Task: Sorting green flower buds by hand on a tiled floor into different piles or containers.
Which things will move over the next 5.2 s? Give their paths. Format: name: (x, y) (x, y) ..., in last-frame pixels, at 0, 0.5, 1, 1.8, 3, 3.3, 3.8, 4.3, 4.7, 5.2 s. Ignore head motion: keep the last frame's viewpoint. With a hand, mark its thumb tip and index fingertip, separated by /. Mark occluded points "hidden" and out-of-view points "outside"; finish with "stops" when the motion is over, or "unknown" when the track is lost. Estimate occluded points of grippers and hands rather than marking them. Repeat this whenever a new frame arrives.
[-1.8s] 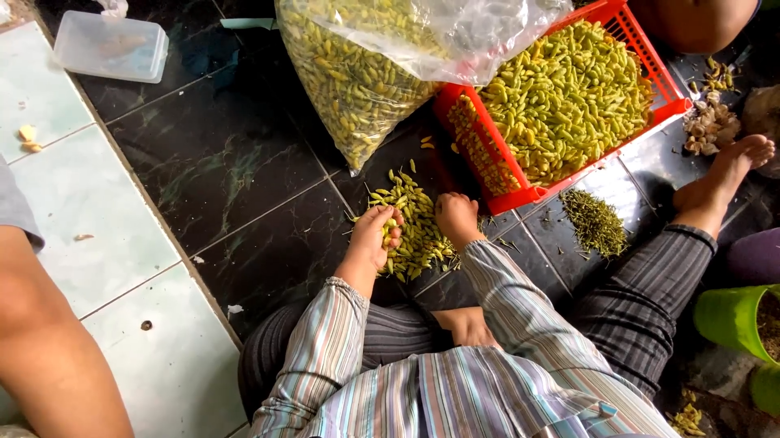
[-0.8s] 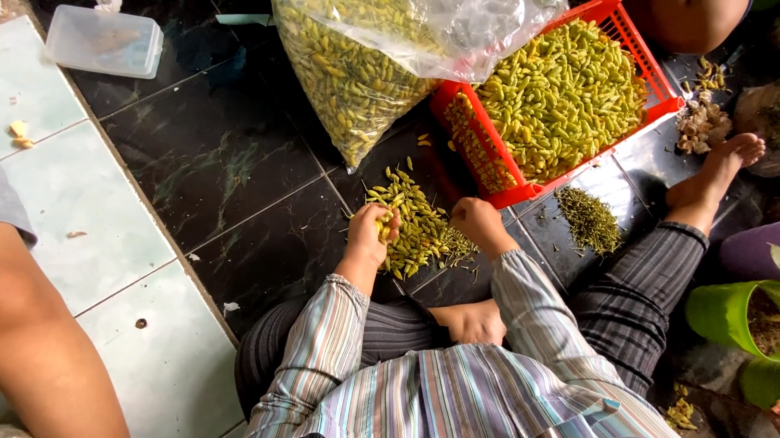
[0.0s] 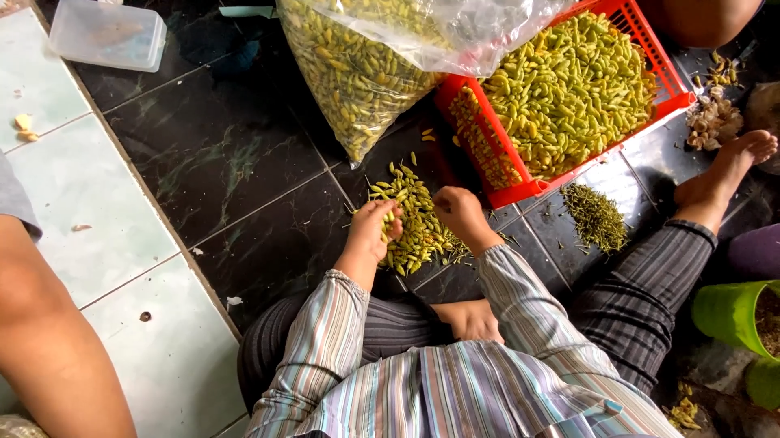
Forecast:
handful of green chilies: (388, 224) (379, 222) (396, 240) (390, 224) (387, 214) (389, 219) (397, 226) (393, 226) (388, 217) (383, 219)
left hand: (390, 201)/(391, 203) (381, 197)/(378, 201) (416, 214)/(411, 219) (395, 199)/(399, 208) (404, 212)/(403, 210) (389, 197)/(393, 199) (406, 204)/(402, 207) (408, 202)/(404, 204) (389, 195)/(385, 199) (383, 197)/(379, 198)
right hand: (436, 207)/(435, 200) (414, 223)/(420, 221) (410, 212)/(411, 210) (440, 208)/(444, 207) (424, 212)/(429, 213) (437, 210)/(441, 202) (418, 216)/(422, 202) (416, 213)/(418, 209) (449, 221)/(452, 216) (416, 202)/(418, 197)

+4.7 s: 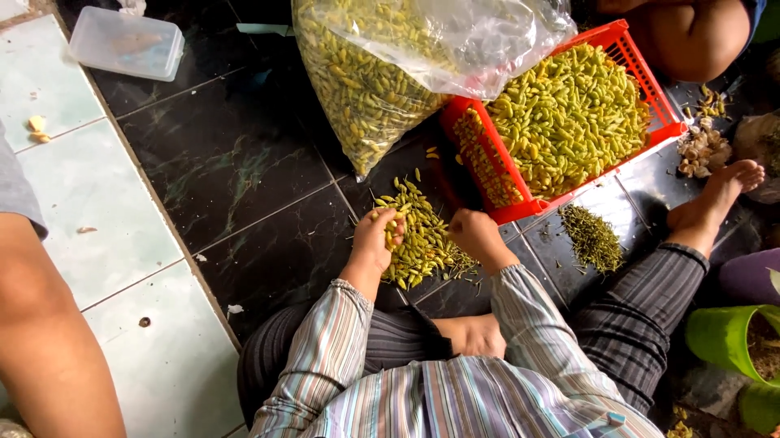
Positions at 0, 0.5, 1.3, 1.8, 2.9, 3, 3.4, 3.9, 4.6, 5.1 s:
handful of green chilies: (392, 229) (388, 231) (397, 239) (392, 231) (387, 226) (385, 223) (382, 223) (383, 224) (383, 226) (373, 227)
left hand: (394, 208)/(391, 212) (388, 209)/(385, 210) (411, 225)/(410, 228) (396, 208)/(394, 212) (388, 207)/(394, 212) (384, 207)/(393, 211) (381, 199)/(390, 207) (382, 198)/(388, 208) (384, 201)/(390, 211) (373, 202)/(379, 212)
right hand: (451, 235)/(454, 230) (419, 215)/(421, 211) (435, 208)/(438, 212) (423, 229)/(428, 227) (427, 196)/(432, 188) (418, 178)/(421, 169) (431, 148)/(436, 129) (435, 163)/(429, 146) (457, 170)/(460, 151) (450, 200)/(450, 199)

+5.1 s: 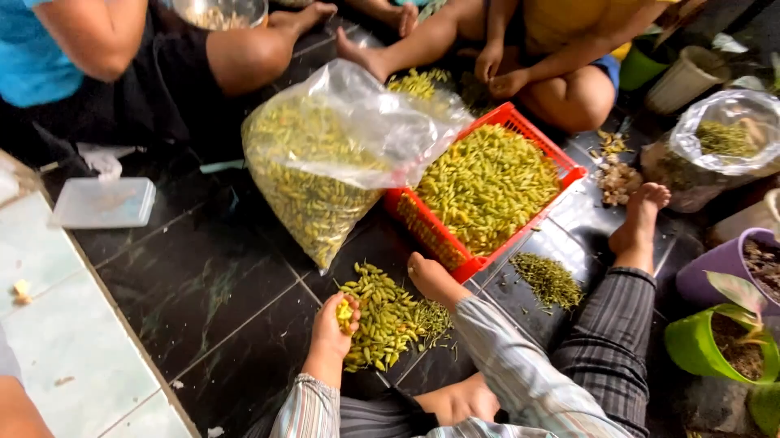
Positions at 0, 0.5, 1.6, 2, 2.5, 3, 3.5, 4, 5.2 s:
left hand: (340, 292)/(348, 299) (343, 304)/(350, 305) (513, 124)/(501, 131) (435, 258)/(430, 253) (352, 342)/(347, 344) (359, 329)/(351, 333) (312, 297)/(319, 297) (316, 294)/(323, 291) (324, 290)/(330, 289)
right hand: (412, 270)/(413, 269) (521, 195)/(529, 175) (470, 352)/(468, 325) (474, 349)/(470, 325) (468, 354)/(464, 331) (464, 348)/(460, 333) (466, 357)/(461, 339) (377, 269)/(378, 255) (383, 293)/(378, 286)

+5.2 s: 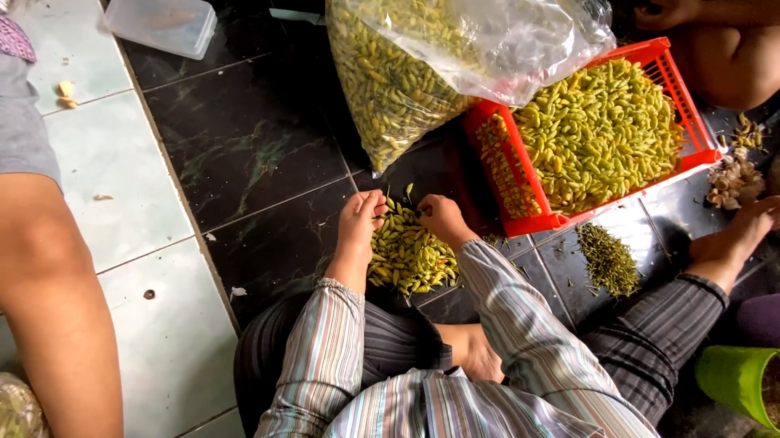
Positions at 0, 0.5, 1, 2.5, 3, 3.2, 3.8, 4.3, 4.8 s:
left hand: (375, 191)/(379, 193) (427, 250)/(427, 242) (428, 246)/(429, 246) (431, 251)/(425, 251) (426, 228)/(427, 238) (423, 227)/(427, 235) (437, 247)/(432, 249) (430, 229)/(431, 237) (440, 241)/(436, 240)
right hand: (424, 218)/(421, 208) (432, 238)/(435, 240) (436, 237)/(438, 243) (433, 241)/(438, 248) (460, 239)/(463, 235) (453, 238)/(458, 233) (446, 230)/(451, 232) (457, 251)/(457, 243) (442, 241)/(445, 235)

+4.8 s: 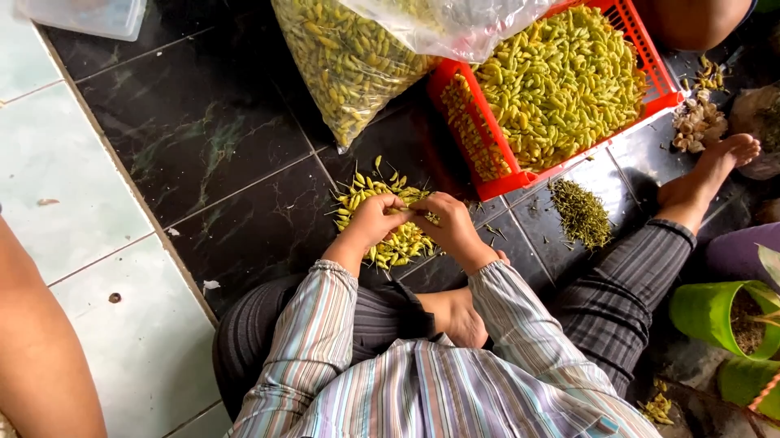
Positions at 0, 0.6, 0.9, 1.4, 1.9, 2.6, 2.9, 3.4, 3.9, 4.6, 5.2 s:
left hand: (411, 215)/(407, 215) (404, 204)/(401, 209) (378, 193)/(383, 193) (380, 190)/(383, 193) (392, 200)/(392, 204) (401, 204)/(400, 207) (403, 203)/(403, 208) (380, 188)/(393, 196) (382, 187)/(388, 191) (381, 184)/(386, 186) (398, 192)/(399, 189)
right hand: (412, 215)/(414, 208) (421, 205)/(425, 206) (441, 213)/(441, 208) (429, 202)/(427, 198) (416, 209)/(415, 206) (407, 201)/(411, 200) (408, 201)/(410, 205) (435, 211)/(440, 201) (418, 206)/(418, 197) (416, 205)/(418, 203) (414, 192)/(422, 182)

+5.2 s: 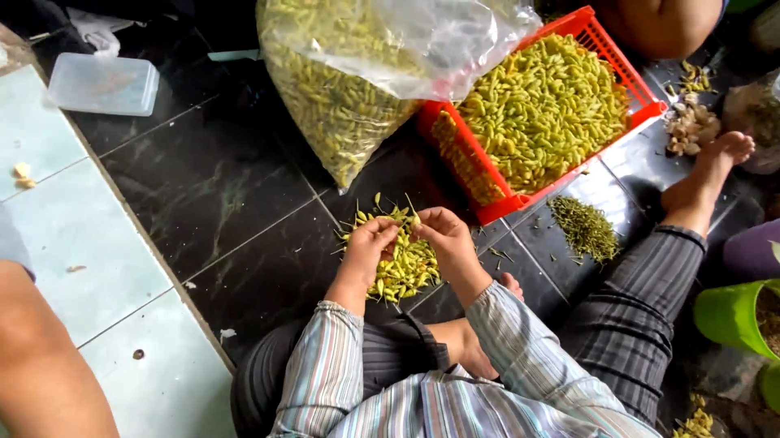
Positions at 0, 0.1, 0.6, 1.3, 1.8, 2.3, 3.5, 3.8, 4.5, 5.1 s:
single pale green chili: (416, 220) (410, 223) (408, 234) hidden hidden hidden hidden hidden hidden hidden
left hand: (398, 227)/(399, 225) (403, 232)/(404, 226) (407, 234)/(406, 242) (383, 224)/(385, 225) (379, 224)/(383, 224) (398, 233)/(400, 233) (402, 234)/(400, 240) (388, 225)/(396, 234) (404, 237)/(403, 236) (409, 246)/(405, 243)
right hand: (413, 227)/(419, 216) (406, 231)/(413, 222) (410, 236)/(413, 240) (449, 241)/(449, 234) (415, 222)/(415, 219) (401, 236)/(401, 232) (438, 219)/(443, 223) (424, 226)/(426, 224) (408, 224)/(409, 226) (406, 231)/(407, 236)

